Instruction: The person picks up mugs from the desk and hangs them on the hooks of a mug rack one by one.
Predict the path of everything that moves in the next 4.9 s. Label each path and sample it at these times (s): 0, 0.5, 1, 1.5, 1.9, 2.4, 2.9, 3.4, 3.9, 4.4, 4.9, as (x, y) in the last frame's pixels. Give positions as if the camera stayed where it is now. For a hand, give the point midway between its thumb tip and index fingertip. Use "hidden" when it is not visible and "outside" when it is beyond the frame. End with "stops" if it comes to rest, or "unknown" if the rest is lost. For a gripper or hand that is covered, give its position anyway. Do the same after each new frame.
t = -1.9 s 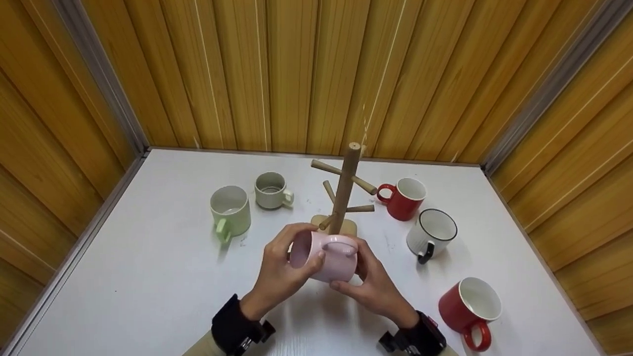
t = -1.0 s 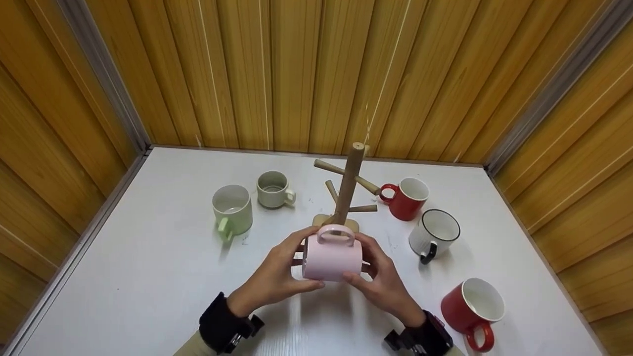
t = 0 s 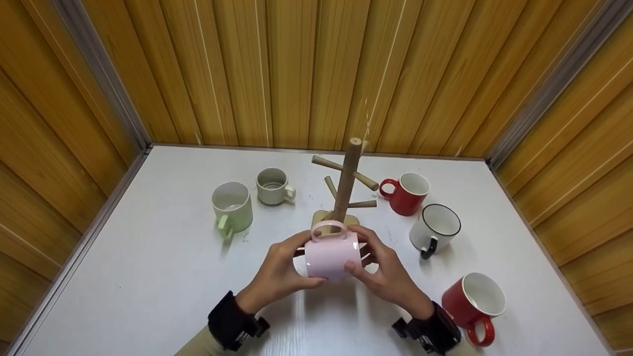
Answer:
pink mug: (331, 254) (330, 252) (331, 249) (330, 248) (330, 248) (330, 247) (330, 243) stops
left hand: (330, 261) (328, 259) (327, 255) (325, 254) (325, 253) (325, 252) (323, 247) (324, 245) stops
right hand: (352, 250) (350, 250) (351, 246) (348, 246) (348, 246) (346, 244) (345, 240) stops

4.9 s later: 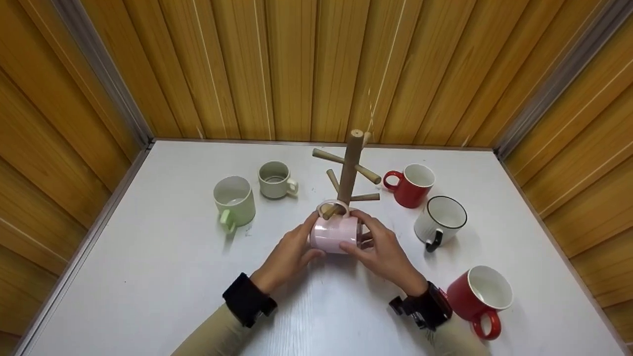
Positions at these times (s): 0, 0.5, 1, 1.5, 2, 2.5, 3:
left hand: (327, 235) (327, 234) (329, 225) (332, 217) (338, 217) stops
right hand: (350, 230) (350, 231) (348, 234) (348, 236) (355, 235) (369, 225) (374, 197)

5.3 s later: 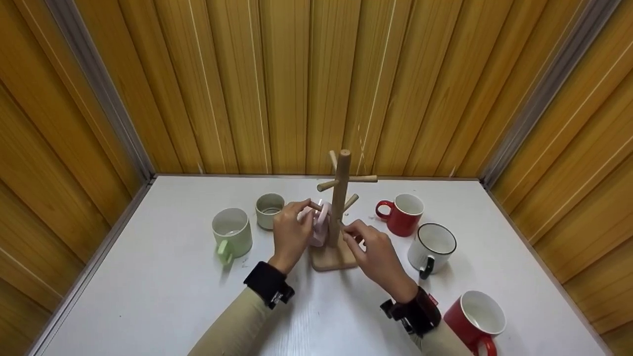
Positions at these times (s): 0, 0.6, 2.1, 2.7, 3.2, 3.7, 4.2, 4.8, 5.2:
light green ribbed mug: (232, 232) (232, 232) (232, 232) (232, 232) (243, 241) (245, 243) (250, 246) (255, 250) (270, 253)
left hand: (315, 209) (315, 211) (267, 222) (258, 228) (254, 231) (256, 232) (261, 235) (264, 238) (277, 239)
right hand: (348, 238) (347, 239) (361, 241) (368, 247) (366, 250) (363, 251) (363, 254) (359, 256) (354, 259)

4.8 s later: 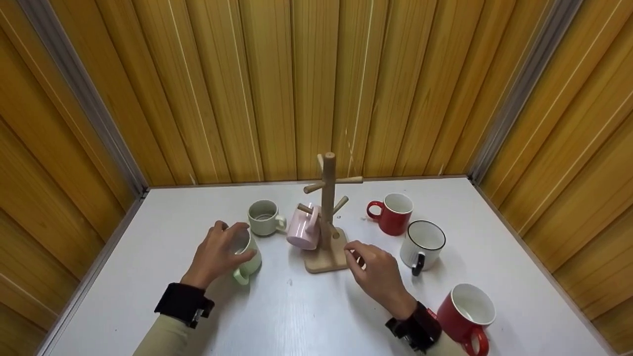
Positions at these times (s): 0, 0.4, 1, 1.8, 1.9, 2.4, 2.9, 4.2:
light green ribbed mug: (245, 254) (260, 256) (280, 261) (301, 267) (303, 267) (311, 267) (314, 267) (330, 271)
left hand: (257, 244) (269, 244) (285, 250) (304, 254) (305, 254) (310, 252) (310, 251) (325, 274)
right hand: (350, 256) (346, 260) (340, 261) (329, 269) (327, 272) (324, 274) (330, 274) (344, 268)

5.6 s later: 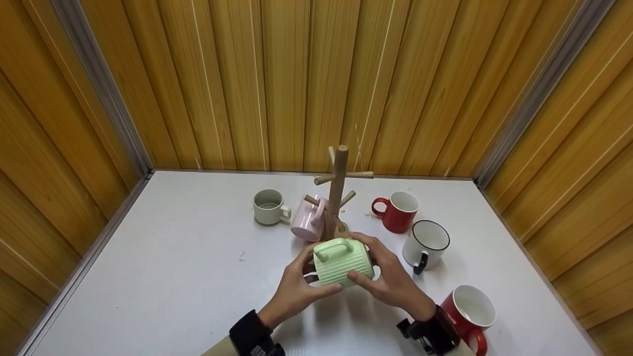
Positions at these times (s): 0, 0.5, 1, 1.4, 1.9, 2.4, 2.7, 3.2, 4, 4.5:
light green ribbed mug: (342, 263) (349, 258) (352, 257) stops
right hand: (355, 257) (361, 251) (365, 248) (369, 247) (364, 249) (365, 250) (365, 248) (367, 246) (365, 250) (364, 250)

